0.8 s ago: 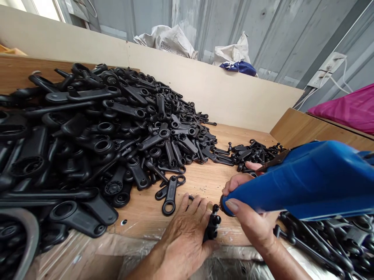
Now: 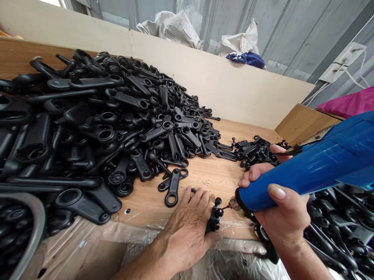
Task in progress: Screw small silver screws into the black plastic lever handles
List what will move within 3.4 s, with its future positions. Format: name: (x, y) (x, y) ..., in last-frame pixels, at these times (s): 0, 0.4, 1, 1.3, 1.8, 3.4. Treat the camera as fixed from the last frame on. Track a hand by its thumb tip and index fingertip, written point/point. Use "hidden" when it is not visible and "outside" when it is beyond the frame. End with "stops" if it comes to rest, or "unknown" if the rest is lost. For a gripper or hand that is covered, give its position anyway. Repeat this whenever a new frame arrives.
blue electric screwdriver: (310, 167) (304, 170) (302, 177) (295, 186) (318, 187) (309, 220)
right hand: (269, 183)/(273, 148) (265, 185)/(272, 149) (256, 194)/(266, 155) (244, 203)/(258, 163) (297, 205)/(283, 150) (239, 230)/(246, 187)

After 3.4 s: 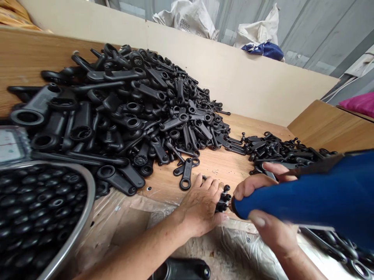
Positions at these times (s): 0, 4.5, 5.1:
blue electric screwdriver: (313, 198) outside outside
bunch of black plastic lever handles: (222, 198) (230, 160) (250, 265)
left hand: (230, 214)/(224, 188) (230, 169)/(223, 162) outside/(245, 276)
right hand: (249, 203)/(257, 172) (373, 200)/outside (361, 198)/(372, 198)

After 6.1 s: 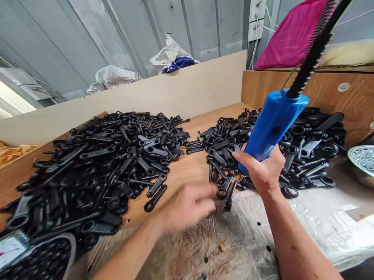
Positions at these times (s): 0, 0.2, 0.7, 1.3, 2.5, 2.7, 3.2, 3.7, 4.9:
blue electric screwdriver: (270, 128) (270, 130) (270, 132) (251, 139) (189, 197) (192, 197) (188, 201) (187, 210) (179, 203)
bunch of black plastic lever handles: (194, 146) (199, 144) (200, 148) (192, 204) (205, 236) (205, 236) (205, 236) (202, 238) (196, 237)
left hand: (214, 199)/(217, 186) (204, 148)/(201, 142) (205, 153)/(202, 147) (204, 217)/(194, 190) (218, 251)/(206, 209) (218, 251)/(206, 210) (220, 253)/(206, 210) (220, 255)/(205, 211) (215, 253)/(202, 211)
right hand: (231, 150)/(247, 149) (230, 152)/(243, 149) (229, 154)/(241, 151) (221, 163)/(232, 144) (177, 211)/(192, 165) (181, 210)/(194, 165) (176, 216)/(191, 169) (174, 228)/(187, 181) (173, 223)/(180, 173)

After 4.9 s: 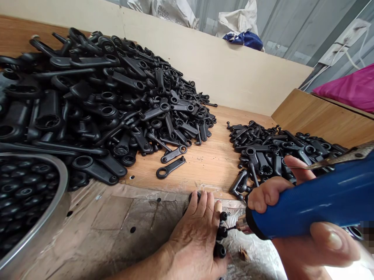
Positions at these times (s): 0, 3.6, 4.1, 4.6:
blue electric screwdriver: (316, 199) hidden hidden (332, 141)
left hand: (235, 258)/(220, 204) outside outside outside

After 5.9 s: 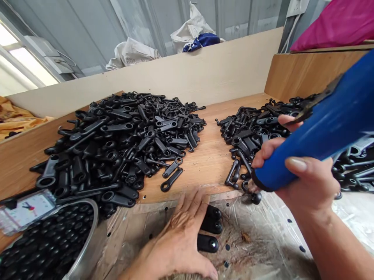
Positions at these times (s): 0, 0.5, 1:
blue electric screwdriver: (316, 132) (270, 167) (230, 198)
left hand: (211, 278)/(205, 197) (231, 262)/(219, 200) (232, 262)/(220, 200)

